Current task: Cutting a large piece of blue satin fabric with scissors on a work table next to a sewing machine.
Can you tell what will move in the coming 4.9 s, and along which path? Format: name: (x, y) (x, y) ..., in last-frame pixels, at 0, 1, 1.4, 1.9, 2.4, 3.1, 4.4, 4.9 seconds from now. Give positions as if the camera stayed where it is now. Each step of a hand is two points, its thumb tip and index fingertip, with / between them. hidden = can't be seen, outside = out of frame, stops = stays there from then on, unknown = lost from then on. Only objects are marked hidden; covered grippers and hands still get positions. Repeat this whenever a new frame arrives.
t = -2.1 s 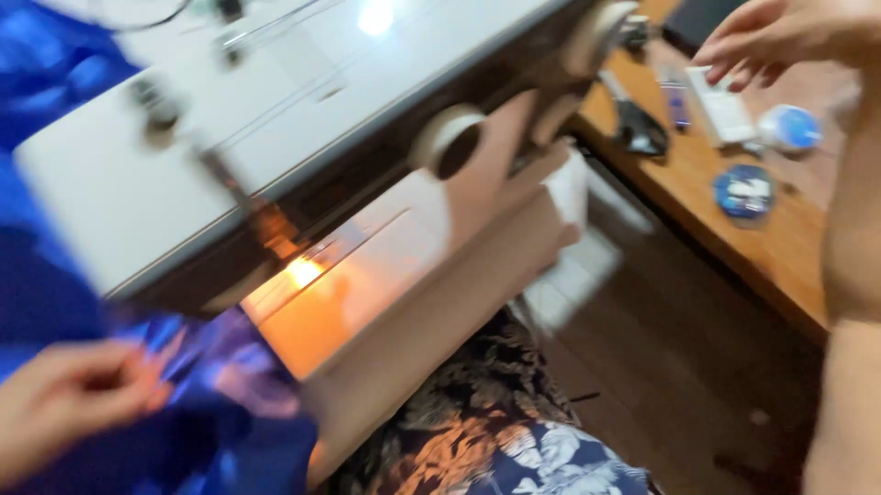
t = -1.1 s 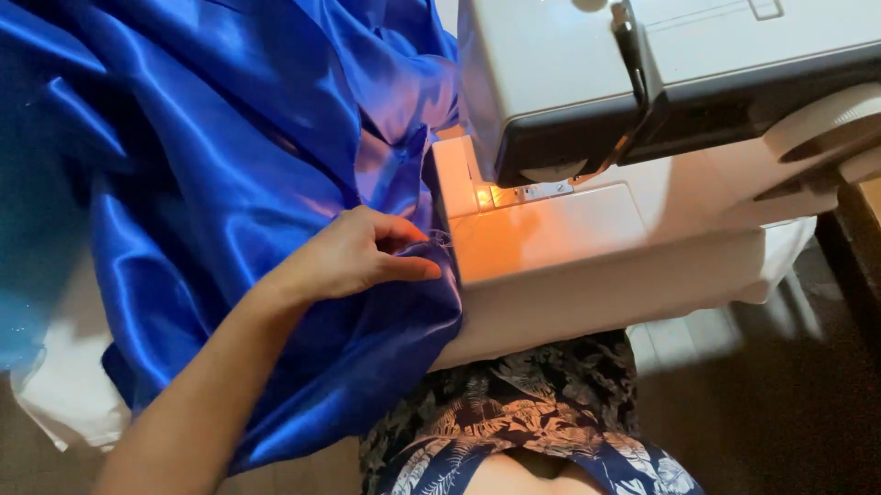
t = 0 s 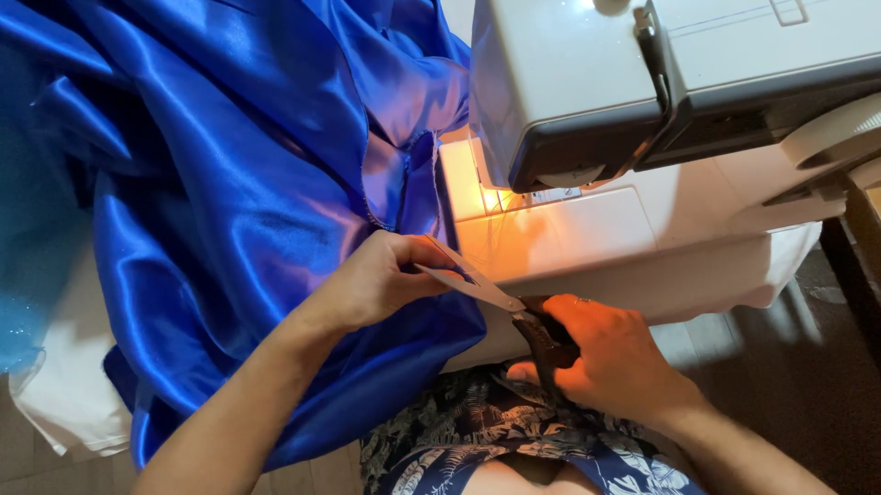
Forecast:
black-handled scissors: (520, 308) (530, 309) (539, 310) (548, 311) (539, 306) (551, 306) (252, 375) (249, 354)
large royal blue satin fabric: (248, 179) (250, 185) (251, 187) (254, 192) (252, 192) (248, 190) (247, 189) (216, 182)
left hand: (454, 285)/(466, 278) (472, 301)/(474, 292) (467, 302)/(465, 295) (476, 298)/(476, 292) (479, 300)/(477, 293) (456, 286)/(459, 269) outside unknown
right hand: (511, 374)/(539, 324) (532, 373)/(551, 324) (536, 368)/(577, 334) (544, 367)/(583, 332) (534, 367)/(575, 331) (544, 369)/(581, 342) (259, 471)/(274, 403) (245, 424)/(250, 387)

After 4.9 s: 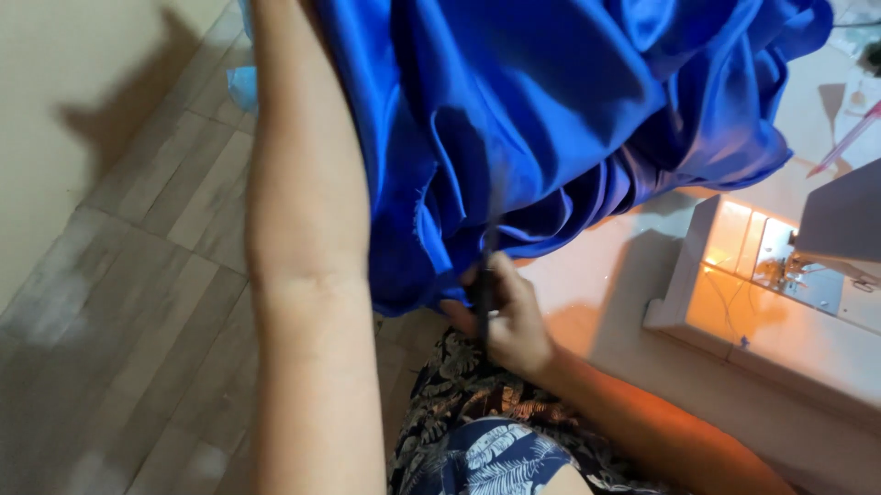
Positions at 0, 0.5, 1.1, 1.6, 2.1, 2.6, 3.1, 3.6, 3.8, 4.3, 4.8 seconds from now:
black-handled scissors: (489, 250) (654, 163) (580, 237) (660, 234) (675, 306) (630, 332) (660, 373) (643, 353) (645, 354) (660, 361) (659, 331)
large royal blue satin fabric: (551, 110) (541, 109) (530, 142) (541, 127) (535, 145) (528, 151) (531, 154) (527, 158) (526, 157) (527, 157) (519, 159)
right hand: (449, 298)/(471, 275) (631, 232)/(665, 210) (542, 288)/(580, 264) (594, 283)/(626, 277) (609, 358)/(635, 349) (593, 372)/(617, 364) (625, 419)/(665, 378) (613, 396)/(650, 361) (618, 396)/(648, 362) (635, 408)/(654, 370) (607, 363)/(637, 351)

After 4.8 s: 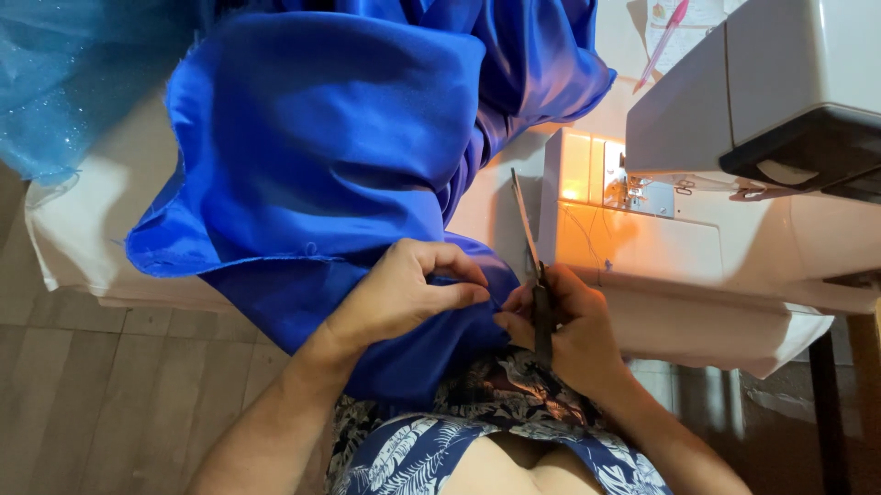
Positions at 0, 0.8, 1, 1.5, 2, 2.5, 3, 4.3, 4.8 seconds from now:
black-handled scissors: (540, 278) (546, 323) (543, 318) (538, 311) (541, 312) (548, 312) (573, 283) (545, 298) (547, 298)
left hand: (485, 297)/(491, 278) (474, 276)/(482, 270) (473, 277)/(484, 268) (471, 283)/(494, 270) (472, 282)/(494, 267) (477, 281)/(487, 272) (478, 283)/(482, 275) (479, 265)/(486, 250) (480, 264)/(487, 252)
right hand: (500, 324)/(524, 304) (528, 389)/(551, 333) (530, 382)/(549, 327) (537, 372)/(545, 319) (539, 372)/(545, 319) (543, 368)/(549, 322) (536, 349)/(555, 319) (533, 363)/(560, 328) (538, 351)/(564, 332)

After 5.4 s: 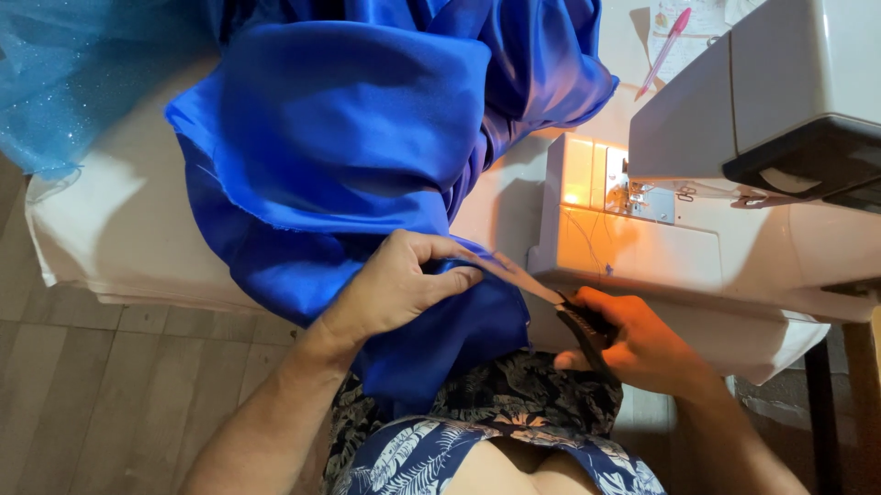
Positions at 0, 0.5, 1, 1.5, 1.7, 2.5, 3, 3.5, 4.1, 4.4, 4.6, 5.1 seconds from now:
black-handled scissors: (560, 302) (564, 299) (598, 291) (547, 270) (581, 278) (585, 315) (591, 308) (597, 302) (598, 307) (619, 315) (598, 333) (566, 345)
large royal blue satin fabric: (362, 133) (363, 135) (362, 135) (388, 94) (389, 76) (415, 49) (411, 50) (413, 50) (407, 59) (397, 90) (401, 93) (411, 98)
left hand: (495, 273)/(499, 262) (488, 289)/(488, 286) (483, 296)/(481, 291) (487, 304)/(480, 294) (460, 305)/(458, 300) (518, 309)/(524, 302) (517, 319)/(520, 308) (523, 318)/(526, 310) (520, 301)/(521, 293) (513, 284)/(516, 277) stops
right hand: (554, 361)/(578, 335) (572, 357)/(571, 308) (583, 352)/(600, 332) (513, 314)/(542, 304) (537, 328)/(566, 322) (547, 355)/(571, 350) (550, 351)/(575, 346) (555, 350)/(578, 345) (560, 353)/(579, 343) (587, 373)/(607, 349) (578, 390)/(589, 359) (548, 405)/(568, 374)

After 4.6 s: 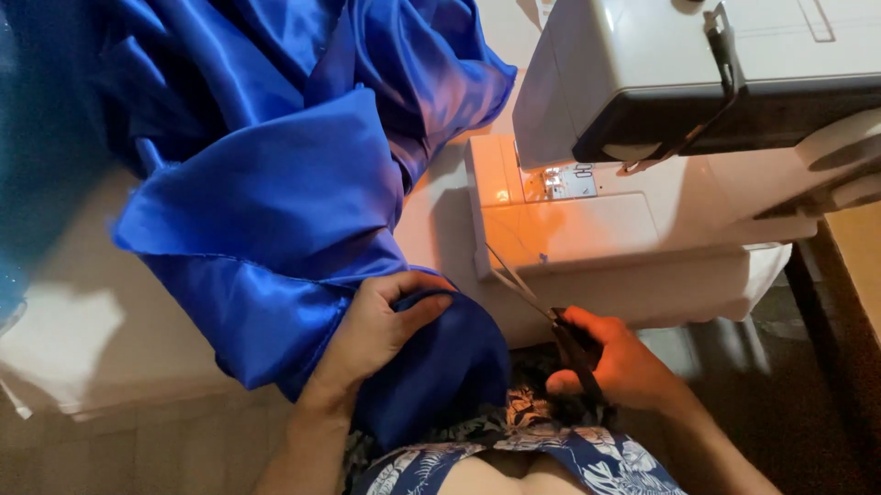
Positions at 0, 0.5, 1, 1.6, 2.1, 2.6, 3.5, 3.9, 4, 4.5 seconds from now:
black-handled scissors: (555, 320) (527, 342) (519, 336) (526, 336) (543, 330) (535, 323) (539, 322) (539, 322) (539, 322) (543, 307)
large royal blue satin fabric: (282, 154) (293, 156) (292, 154) (293, 155) (290, 157) (284, 162) (286, 178) stops
left hand: (448, 300)/(454, 292) (450, 296)/(453, 286) (449, 295)/(455, 285) (450, 296)/(455, 288) (451, 299)/(455, 293) (457, 311)/(462, 307) (459, 333)/(462, 333) (462, 337)/(457, 342) (462, 337)/(460, 341) (461, 335)/(467, 333)
right hand: (547, 384)/(555, 348) (519, 407)/(538, 369) (511, 393)/(534, 364) (518, 387)/(542, 366) (537, 384)/(567, 361) (545, 365)/(558, 344) (551, 370)/(556, 337) (562, 364)/(553, 335) (566, 359)/(552, 337) (542, 368)/(567, 346)

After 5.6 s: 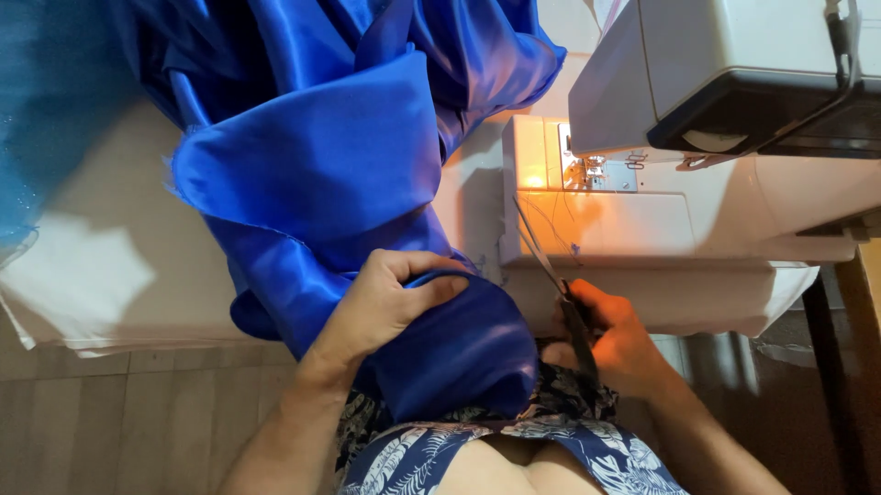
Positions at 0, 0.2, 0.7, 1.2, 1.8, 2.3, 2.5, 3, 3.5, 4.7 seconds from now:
black-handled scissors: (564, 293) (563, 314) (539, 314) (539, 319) (548, 318) (553, 311) (540, 310) (536, 304) (530, 266) (557, 204)
left hand: (468, 287)/(473, 274) (465, 277)/(472, 268) (463, 270)/(469, 262) (462, 280)/(466, 265) (464, 280)/(467, 266) (464, 281)/(468, 269) (468, 282)/(471, 270) (467, 283)/(473, 271) (470, 292)/(476, 274) (446, 287)/(448, 269)
right hand: (539, 356)/(561, 329) (553, 375)/(569, 342) (529, 369)/(551, 339) (536, 378)/(557, 353) (549, 366)/(577, 354) (551, 371)/(571, 348) (541, 372)/(563, 342) (536, 355)/(558, 336) (504, 331)/(523, 297) (506, 255)/(529, 236)

